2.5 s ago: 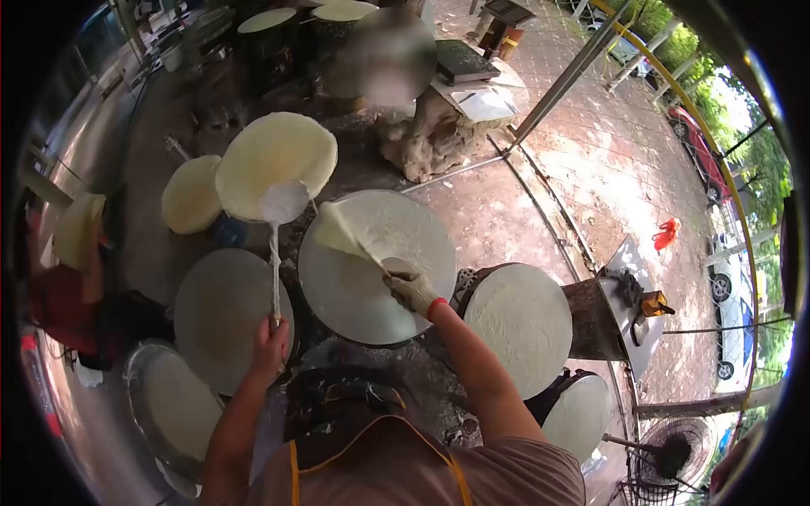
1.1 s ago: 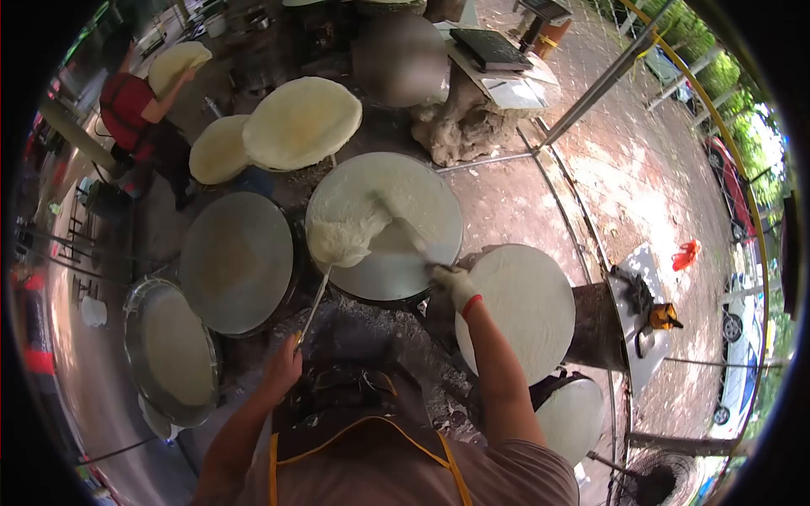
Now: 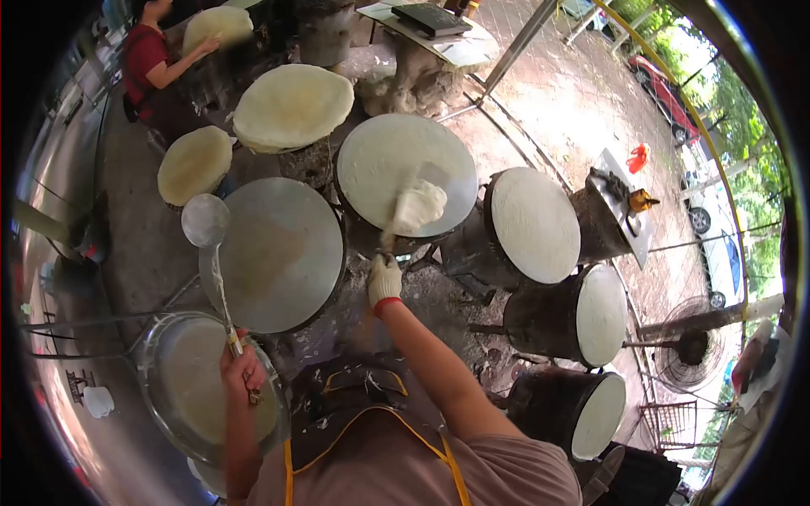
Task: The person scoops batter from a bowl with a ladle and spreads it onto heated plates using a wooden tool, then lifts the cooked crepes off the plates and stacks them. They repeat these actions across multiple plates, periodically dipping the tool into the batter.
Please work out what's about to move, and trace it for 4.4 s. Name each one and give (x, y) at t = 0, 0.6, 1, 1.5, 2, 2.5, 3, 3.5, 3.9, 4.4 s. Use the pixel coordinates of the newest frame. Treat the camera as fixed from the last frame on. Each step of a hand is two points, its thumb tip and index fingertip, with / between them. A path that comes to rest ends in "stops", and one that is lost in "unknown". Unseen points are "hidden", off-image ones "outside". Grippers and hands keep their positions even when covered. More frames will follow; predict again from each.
long-handled metal ladle: (215, 259) (336, 249) (424, 236) (413, 229) (426, 245) (429, 247) (429, 213) (430, 233) (299, 213) (249, 222)
flat wooden batter spreader: (390, 234) (452, 224) (451, 231) (460, 202) (463, 201) (472, 171) (437, 220) (448, 223) (385, 223) (301, 232)
left hand: (243, 353)/(243, 336) (364, 349)/(364, 333) (451, 341)/(439, 324) (421, 325)/(416, 310) (427, 313)/(426, 305) (435, 299)/(434, 297) (448, 250)/(443, 252) (433, 286)/(437, 282) (331, 278)/(326, 272) (249, 279)/(240, 263)
right hand: (379, 257)/(381, 256) (457, 262)/(454, 260) (468, 260)/(465, 257) (469, 231)/(464, 221) (467, 229)/(464, 222) (480, 197)/(473, 196) (453, 254)/(446, 248) (462, 250)/(454, 241) (405, 263)/(401, 249) (317, 265)/(320, 260)

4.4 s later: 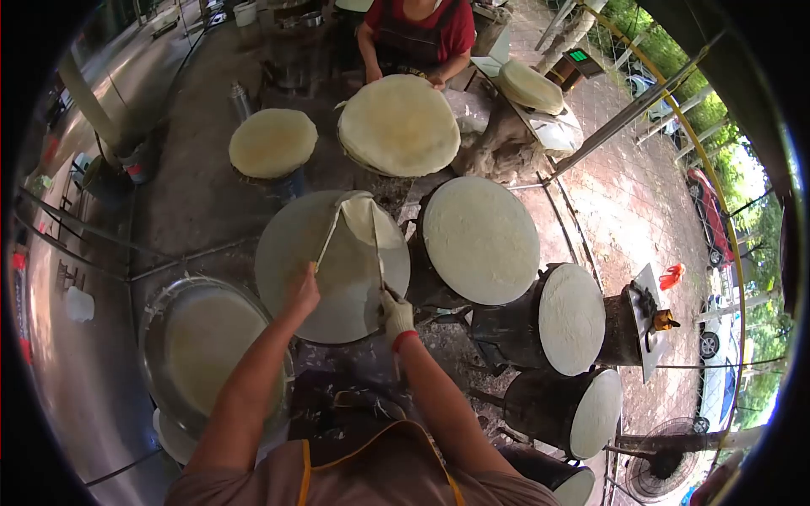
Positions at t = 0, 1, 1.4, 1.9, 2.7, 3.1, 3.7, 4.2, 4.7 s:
long-handled metal ladle: (332, 230) (271, 243) (256, 275) (236, 299) (229, 380) (247, 399) (229, 410) (201, 436) (211, 438)
flat wooden batter spreader: (378, 259) (346, 248) (355, 246) (326, 263) (330, 272) (354, 272) (380, 315) (287, 352) (340, 339)
left hand: (312, 283)/(308, 265) (242, 307)/(247, 278) (228, 346)/(231, 320) (258, 374)/(245, 355) (287, 418)/(278, 410) (305, 433)/(295, 425) (268, 457)/(263, 445) (233, 484)/(227, 468) (246, 487)/(244, 477)
right hand: (384, 297)/(385, 291) (362, 280)/(361, 275) (371, 275)/(370, 270) (348, 275)/(347, 274) (360, 263)/(358, 266) (378, 273)/(380, 275) (395, 352)/(389, 352) (286, 384)/(292, 376) (335, 373)/(339, 370)

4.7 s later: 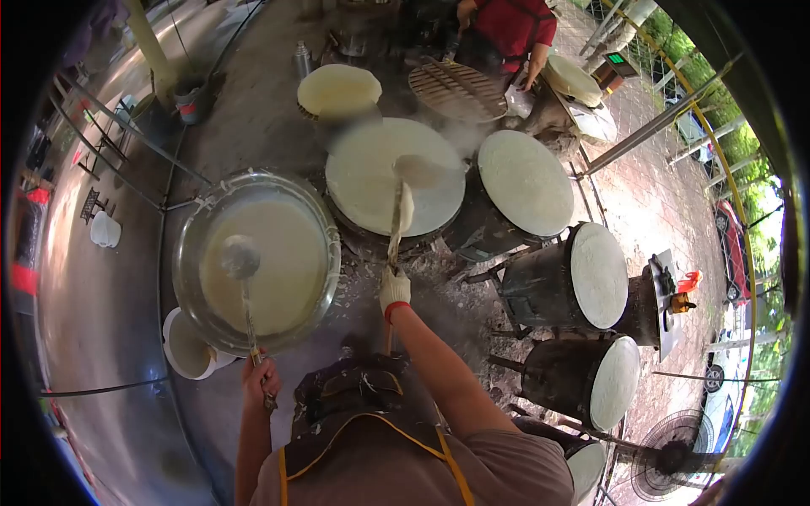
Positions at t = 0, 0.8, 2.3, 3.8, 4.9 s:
long-handled metal ladle: (244, 293) (394, 252) (414, 254) (384, 213) (585, 391)
flat wooden batter spreader: (396, 234) (446, 227) (448, 182) (438, 239) (594, 464)
left hand: (264, 361)/(264, 350) (412, 324)/(406, 313) (430, 299)/(429, 297) (385, 247)/(383, 254) (561, 411)/(561, 408)
right hand: (385, 267)/(388, 269) (464, 248)/(462, 248) (463, 198)/(461, 195) (442, 244)/(440, 241) (573, 462)/(569, 461)

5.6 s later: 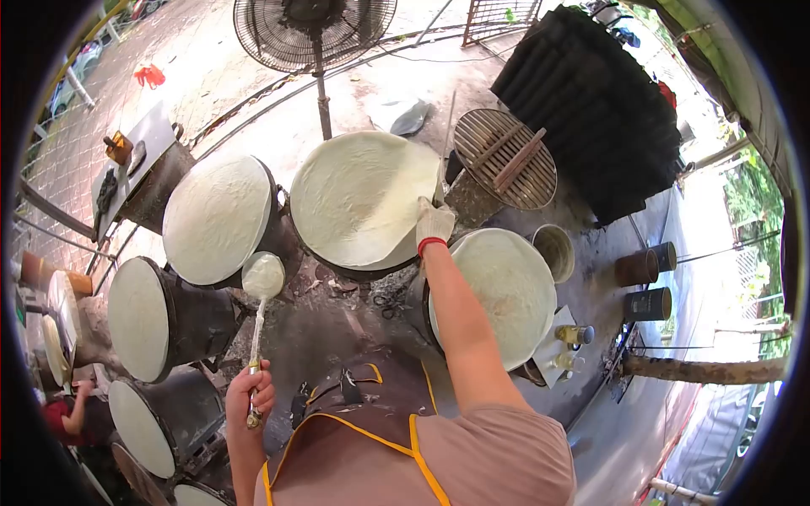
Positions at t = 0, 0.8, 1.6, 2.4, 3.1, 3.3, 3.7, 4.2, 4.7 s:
long-handled metal ladle: (259, 314) (322, 329) (290, 318) (295, 292) outside outside outside outside outside
flat wooden batter spreader: (442, 177) (559, 341) (602, 144) (491, 183) (242, 441) outside outside outside outside
large round pale crepe: (366, 199) (514, 319) (548, 231) (531, 149) hidden hidden hidden hidden hidden
large round pale crepe: (499, 297) (493, 303) (507, 213) (507, 161) hidden hidden hidden hidden hidden
left hand: (256, 374)/(263, 364) (292, 377)/(302, 371) (284, 367)/(290, 360) (303, 359)/(307, 348) outside outside outside outside outside
right hand: (422, 198)/(427, 205) (532, 359)/(537, 365) (590, 184)/(589, 179) (506, 192)/(507, 191) (281, 442)/(269, 436) outside outside outside outside

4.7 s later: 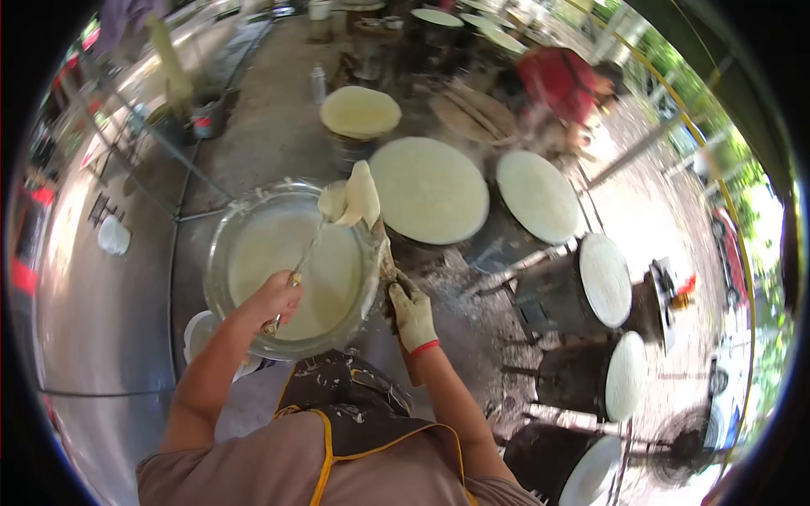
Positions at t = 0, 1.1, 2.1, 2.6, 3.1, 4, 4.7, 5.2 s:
long-handled metal ladle: (316, 234) outside outside outside outside outside outside outside
flat wooden batter spreader: (386, 263) outside outside outside outside outside outside outside
left hand: (305, 292)/(298, 289) outside outside outside (567, 497)/(571, 505) outside outside outside
right hand: (394, 284)/(391, 272) outside outside outside outside outside outside outside

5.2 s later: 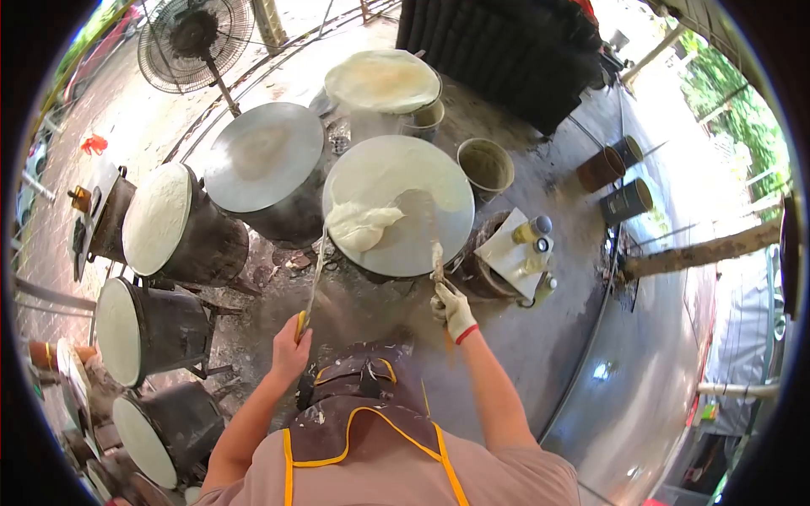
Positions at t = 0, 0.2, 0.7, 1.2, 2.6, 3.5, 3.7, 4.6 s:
long-handled metal ladle: (319, 263) (270, 229) (195, 285) (229, 300) (330, 289) (368, 293) (365, 256) (330, 237)
flat wooden batter spreader: (437, 256) (325, 260) (361, 263) (362, 292) (466, 262) (451, 224) (446, 261) (453, 237)
left hand: (308, 331)/(302, 315) (265, 321)/(266, 309) (205, 355)/(208, 347) (241, 375)/(242, 366) (320, 363)/(324, 353) (364, 348)/(364, 345) (371, 314)/(366, 310) (324, 291)/(328, 286)
right hand: (434, 288)/(428, 284) (331, 286)/(327, 285) (346, 283)/(348, 287) (361, 323)/(362, 321) (453, 286)/(457, 278) (456, 238)/(450, 241) (456, 290)/(450, 286) (450, 263)/(446, 262)

